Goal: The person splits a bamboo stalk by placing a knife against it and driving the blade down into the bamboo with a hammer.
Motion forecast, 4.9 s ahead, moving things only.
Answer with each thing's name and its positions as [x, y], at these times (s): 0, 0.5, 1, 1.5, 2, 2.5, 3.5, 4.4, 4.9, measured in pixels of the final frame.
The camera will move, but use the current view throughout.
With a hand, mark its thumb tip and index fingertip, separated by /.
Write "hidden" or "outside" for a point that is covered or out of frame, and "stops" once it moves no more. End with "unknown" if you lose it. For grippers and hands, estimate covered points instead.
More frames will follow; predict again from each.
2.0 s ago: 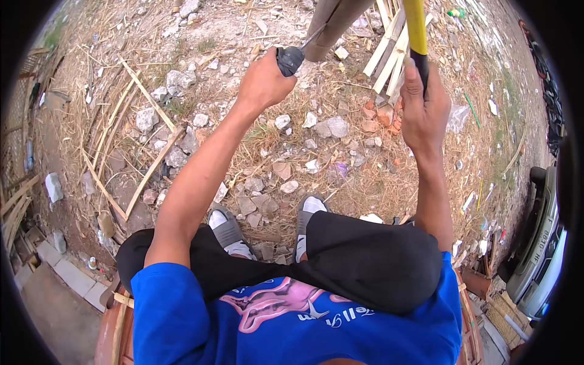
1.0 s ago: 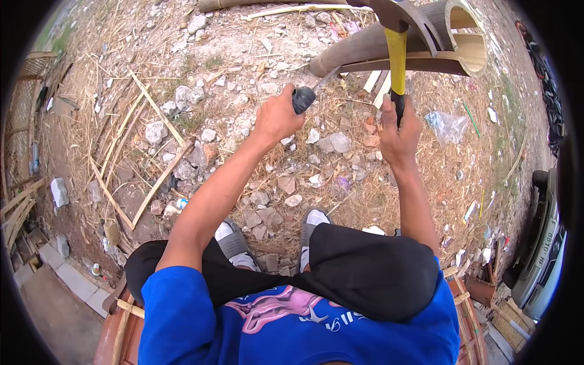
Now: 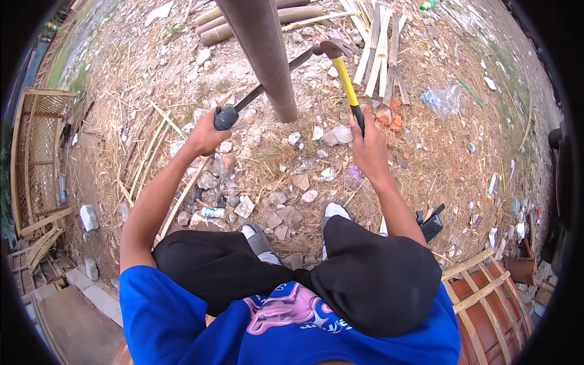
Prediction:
claw hammer with yellow and black handle: [349, 88] [366, 13] [338, 56] [403, 6] [328, 72] [327, 76] [346, 53] [334, 60] [350, 85]
long knife with black wrapped handle: [245, 101] [245, 108] [242, 118] [248, 117] [249, 120] [249, 118] [261, 94] stops
thick brown bamboo stalk: [260, 41] [255, 43] [235, 57] [253, 52] [253, 53] [250, 52] [279, 45] stops
left hand: [229, 133]/[226, 118] [231, 138]/[226, 124] [234, 149]/[230, 138] [237, 148]/[232, 134] [241, 150]/[235, 139] [244, 152]/[237, 140] [250, 122]/[244, 112] [244, 115]/[240, 102] [246, 117]/[242, 107]
right hand: [350, 120]/[357, 122] [357, 53]/[359, 66] [341, 90]/[349, 95] [359, 49]/[356, 60] [340, 93]/[348, 99] [349, 93]/[354, 101] [349, 83]/[353, 94] [345, 80]/[353, 88] [353, 101]/[358, 110]

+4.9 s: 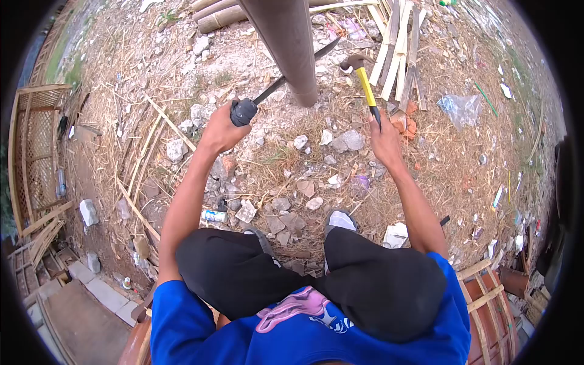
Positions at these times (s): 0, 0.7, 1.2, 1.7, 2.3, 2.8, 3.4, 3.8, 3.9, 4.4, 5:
claw hammer with yellow and black handle: [368, 91] [490, 35] [370, 71] [379, 64] [357, 79] [368, 98] [343, 111] [391, 37] [440, 91] [377, 87] [357, 86]
long knife with black wrapped handle: [265, 94] [269, 95] [267, 99] [269, 97] [269, 98] [267, 96] [280, 83] [277, 89] [276, 89] [284, 86] [259, 97]
thick brown bamboo stalk: [287, 36] [294, 38] [288, 36] [291, 40] [285, 37] [268, 37] [303, 34] [300, 38] [299, 40] [305, 31] [310, 67]
left hand: [247, 126]/[243, 112] [251, 128]/[247, 113] [250, 130]/[246, 113] [252, 129]/[249, 114] [251, 131]/[246, 116] [254, 130]/[251, 115] [261, 116]/[255, 102] [264, 122]/[255, 109] [263, 122]/[255, 109] [268, 121]/[260, 104] [225, 122]/[223, 100]
right hand: [370, 111]/[374, 119] [433, 55]/[419, 70] [364, 105]/[370, 109] [387, 97]/[384, 103] [364, 104]/[372, 108] [369, 121]/[372, 127] [352, 141]/[362, 145] [377, 103]/[374, 111] [361, 117]/[365, 124] [370, 117]/[377, 116] [357, 126]/[363, 126]

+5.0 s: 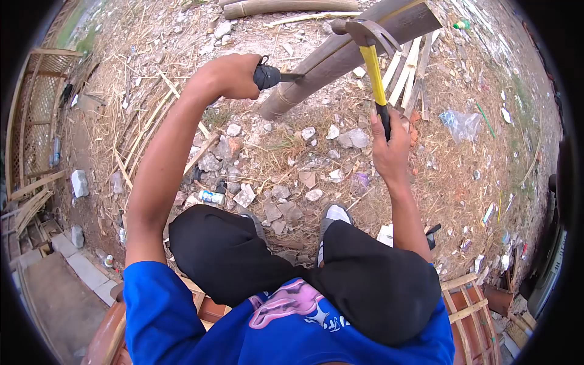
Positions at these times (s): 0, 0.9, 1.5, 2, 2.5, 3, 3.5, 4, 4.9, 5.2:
claw hammer with yellow and black handle: [376, 80] [359, 64] [379, 81] [375, 89] [324, 103] [333, 101] [349, 102] [369, 81] [360, 81] [330, 98]
long knife with black wrapped handle: [285, 78] [288, 72] [315, 79] [295, 74] [293, 79] [306, 80] [294, 77] [289, 77] stops
thick brown bamboo stalk: [336, 58] [333, 57] [354, 76] [335, 59] [339, 61] [351, 65] [330, 59] [319, 65] [311, 63] [312, 63]
left hand: [250, 94]/[249, 75] [259, 90]/[252, 68] [290, 86]/[288, 71] [273, 91]/[262, 67] [269, 98]/[259, 71] [279, 94]/[275, 70] [272, 96]/[261, 71] [266, 97]/[256, 70] stops
right hand: [372, 114]/[376, 117] [369, 95]/[377, 99] [387, 109]/[397, 113] [360, 119]/[352, 132] [339, 121]/[337, 131] [344, 125]/[344, 135] [351, 128]/[351, 142] [368, 112]/[364, 127] [360, 111]/[358, 122] [341, 126]/[341, 133]

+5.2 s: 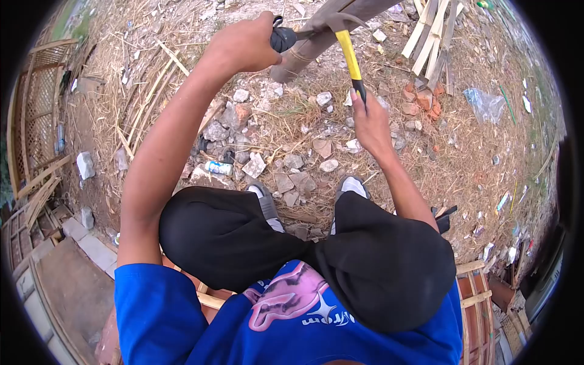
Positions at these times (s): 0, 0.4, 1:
claw hammer with yellow and black handle: [351, 60] [352, 60] [331, 76]
right hand: [364, 93]/[363, 101] [349, 90]/[355, 99] [338, 104]/[345, 114]

